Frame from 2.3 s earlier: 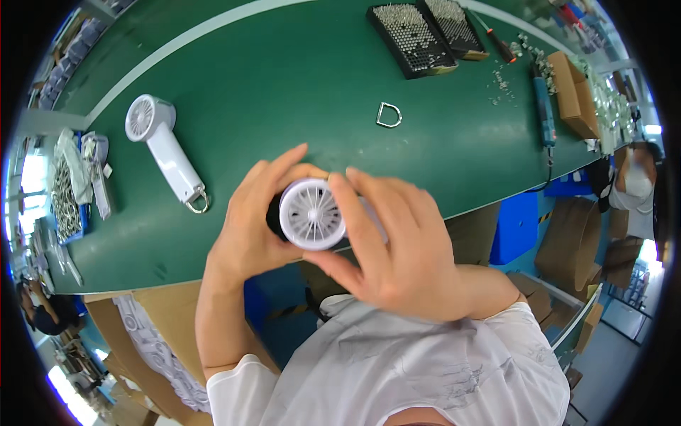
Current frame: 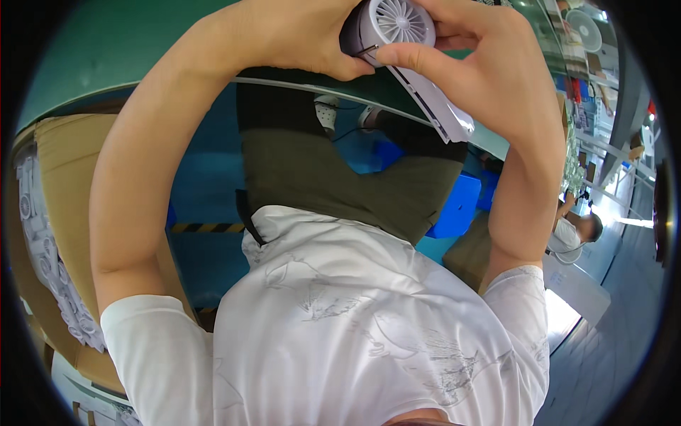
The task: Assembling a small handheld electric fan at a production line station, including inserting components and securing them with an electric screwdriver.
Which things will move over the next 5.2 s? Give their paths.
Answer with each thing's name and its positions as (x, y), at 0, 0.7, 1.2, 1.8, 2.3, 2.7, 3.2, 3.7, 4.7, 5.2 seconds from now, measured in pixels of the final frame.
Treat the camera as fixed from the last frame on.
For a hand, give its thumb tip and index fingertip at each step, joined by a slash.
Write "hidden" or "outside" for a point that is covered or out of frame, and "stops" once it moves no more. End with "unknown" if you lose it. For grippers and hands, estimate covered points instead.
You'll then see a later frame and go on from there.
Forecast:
white and lavender handheld fan: (413, 72) (415, 69) (409, 63) (375, 40) (376, 84) (378, 98) (369, 99) (374, 91) (381, 60) (383, 62)
metal D-ring: (453, 30) (453, 30) (453, 30) (453, 30) (453, 30) (453, 30) (453, 30) (453, 30) (467, 117) (468, 133)
left hand: (379, 59)/outside outside (387, 6)/outside (360, 59)/outside (366, 96)/outside (370, 112)/(344, 21) (363, 120)/(343, 18) (366, 104)/(345, 8) (352, 47)/outside (347, 49)/(385, 2)
right hand: (391, 41)/outside (389, 42)/(449, 32) (399, 50)/(422, 23) (371, 55)/(387, 34) (470, 52)/(467, 45) (444, 84)/(455, 70) (444, 84)/(458, 71) (436, 80)/(452, 64) (456, 117)/(462, 118) (452, 136)/(462, 136)

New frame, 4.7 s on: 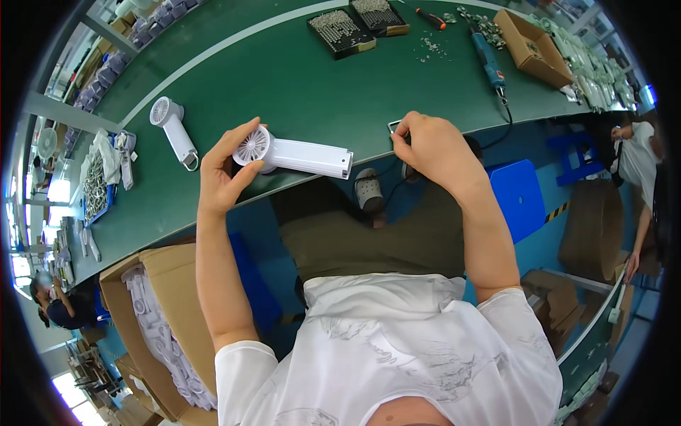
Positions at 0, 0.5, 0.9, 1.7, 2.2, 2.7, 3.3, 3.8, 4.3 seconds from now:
white and lavender handheld fan: (287, 154) (292, 153) (287, 155) (289, 156) (290, 154) (290, 153) (293, 151) (307, 150) (324, 152)
metal D-ring: (399, 130) (404, 144) (399, 147) (361, 167) (358, 165) (353, 169) (357, 168) (361, 165) (365, 162)
left hand: (262, 164)/(257, 120) (264, 164)/(261, 121) (276, 171)/(255, 121) (279, 171)/(257, 122) (280, 170)/(258, 122) (282, 168)/(260, 121) (274, 161)/(264, 119) (288, 155)/(291, 133) (296, 155)/(295, 133)
right hand: (399, 136)/(407, 131) (403, 155)/(413, 147) (396, 163)/(396, 157) (365, 177)/(355, 154) (357, 167)/(349, 150) (333, 146)/(340, 165) (328, 158)/(350, 170) (334, 151)/(355, 157) (340, 145)/(359, 156)

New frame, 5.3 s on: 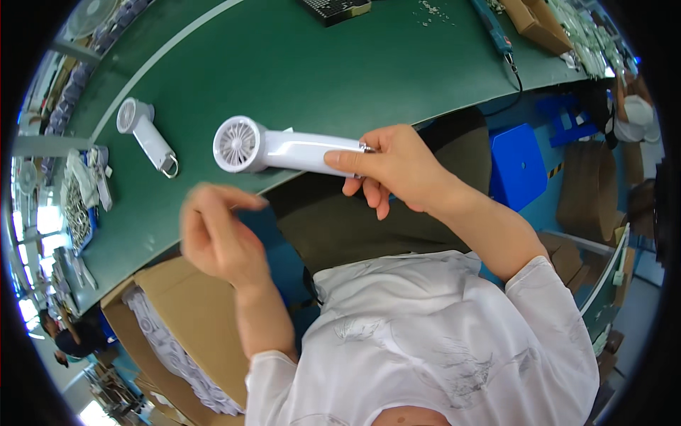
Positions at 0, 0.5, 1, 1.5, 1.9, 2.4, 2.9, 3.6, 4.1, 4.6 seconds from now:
white and lavender handheld fan: (285, 149) (283, 178) (287, 199) (290, 217) (288, 218) (281, 241) (284, 232) (282, 206) (286, 193) (304, 173)
metal D-ring: (366, 152) (373, 194) (382, 205) (385, 219) (386, 220) (377, 234) (382, 230) (383, 221) (380, 214) (380, 243)
left hand: (208, 195)/(226, 189) (285, 185)/(290, 159) (308, 216)/(279, 148) (328, 240)/(288, 152) (320, 240)/(279, 161) (334, 263)/(290, 169) (330, 263)/(290, 163) (337, 239)/(336, 160) (331, 234)/(349, 179) (329, 225)/(351, 184)
right hand: (330, 161)/(358, 181) (334, 210)/(348, 183) (343, 224)/(358, 190) (345, 239)/(359, 207) (347, 237)/(361, 205) (343, 251)/(356, 218) (345, 249)/(358, 214) (345, 237)/(360, 206) (348, 229)/(349, 207) (367, 201)/(346, 239)

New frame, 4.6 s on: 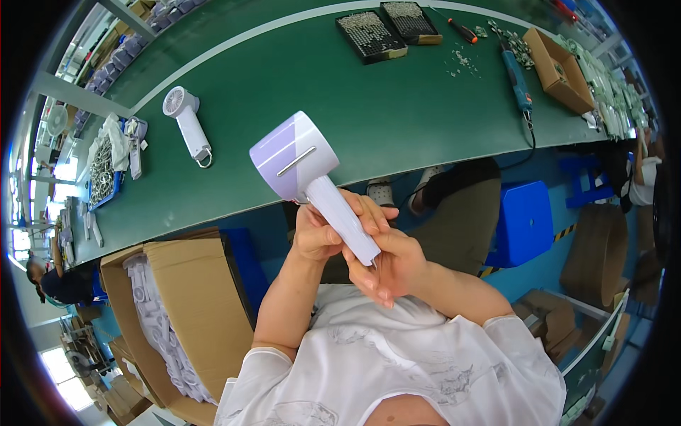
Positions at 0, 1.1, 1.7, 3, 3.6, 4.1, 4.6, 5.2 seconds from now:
white and lavender handheld fan: (321, 192) (308, 184) (331, 176) (287, 173) (293, 166) (324, 137) (316, 135) (291, 99)
metal D-ring: (376, 265) hidden (370, 247) (366, 236) (372, 233) (390, 211) (373, 205) (334, 174)
left hand: (334, 239)/(358, 208) (330, 223)/(347, 194) (349, 207)/(353, 190) (299, 211)/(318, 171) (313, 210)/(334, 171) (337, 169)/(361, 150) (353, 157)/(363, 153) (306, 117)/(336, 124)
right hand: (372, 227)/(346, 255) (344, 238)/(367, 226) (357, 226)/(359, 229) (336, 233)/(348, 209) (343, 225)/(361, 213) (363, 199)/(373, 178) (359, 193)/(374, 164) (423, 167)/(416, 142)

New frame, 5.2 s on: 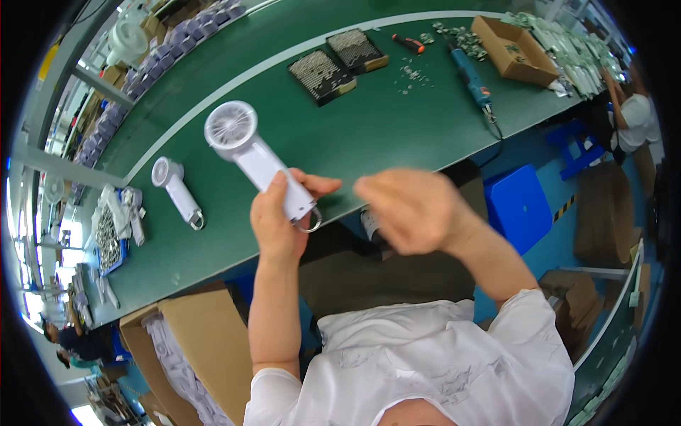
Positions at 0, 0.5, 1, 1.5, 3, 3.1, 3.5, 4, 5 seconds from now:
white and lavender handheld fan: (256, 160) (232, 91) (252, 89) (246, 92) (267, 96) (267, 95) (268, 95) (268, 95) (284, 92)
metal D-ring: (309, 219) (266, 144) (287, 140) (284, 142) (300, 149) (298, 149) (300, 149) (301, 149) (320, 142)
teal electric screwdriver: (469, 77) (467, 78) (506, 12) (354, 8) (372, 11) (371, 10) (360, 13) (368, 9) (357, 21)
left hand: (272, 173)/(301, 173) (244, 96)/(265, 103) (265, 97)/(285, 102) (260, 100)/(281, 106) (281, 105)/(301, 116) (282, 105)/(302, 116) (283, 106)/(303, 116) (284, 105)/(303, 116) (302, 101)/(318, 112)
right hand: (387, 195)/(371, 176) (473, 89)/(453, 70) (487, 2)/outside outside/(333, 1) (346, 2)/(339, 9) (345, 1)/(338, 8) (335, 2)/(332, 11) outside/(340, 6) (338, 20)/(334, 22)

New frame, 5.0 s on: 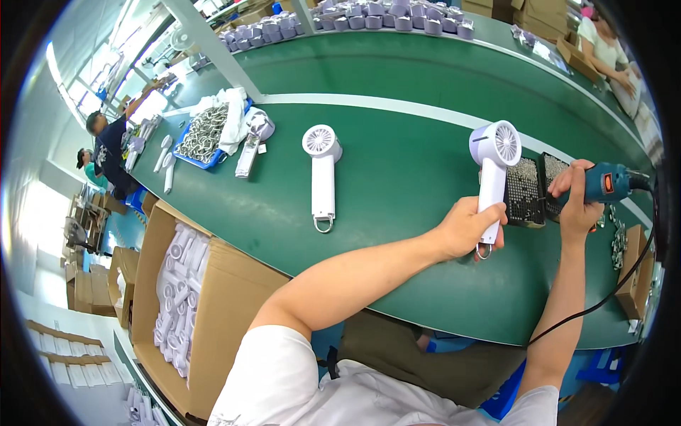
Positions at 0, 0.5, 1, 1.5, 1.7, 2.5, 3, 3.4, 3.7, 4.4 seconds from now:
white and lavender handheld fan: (493, 179) (482, 174) stops
metal D-ring: (484, 250) (472, 247) (472, 248) (472, 247) (472, 247) stops
teal electric screwdriver: (587, 184) (589, 181) (601, 185) (594, 169) (593, 168) (610, 189) (603, 243) (596, 226) (594, 227) (598, 259)
left hand: (501, 205)/(501, 223) (496, 203)/(496, 220) (492, 199)/(493, 217) (492, 199)/(493, 217) (492, 199)/(493, 217) (491, 196)/(494, 214) (489, 188)/(492, 208) (491, 191)/(494, 211) stops
right hand: (577, 167)/(572, 164) (575, 163)/(572, 161) (590, 160)/(584, 162) (583, 146)/(576, 156) (582, 144)/(576, 151) (609, 160)/(594, 158) (632, 230)/(608, 198) (621, 210)/(590, 184) (615, 210)/(585, 185) (597, 264)/(579, 209)

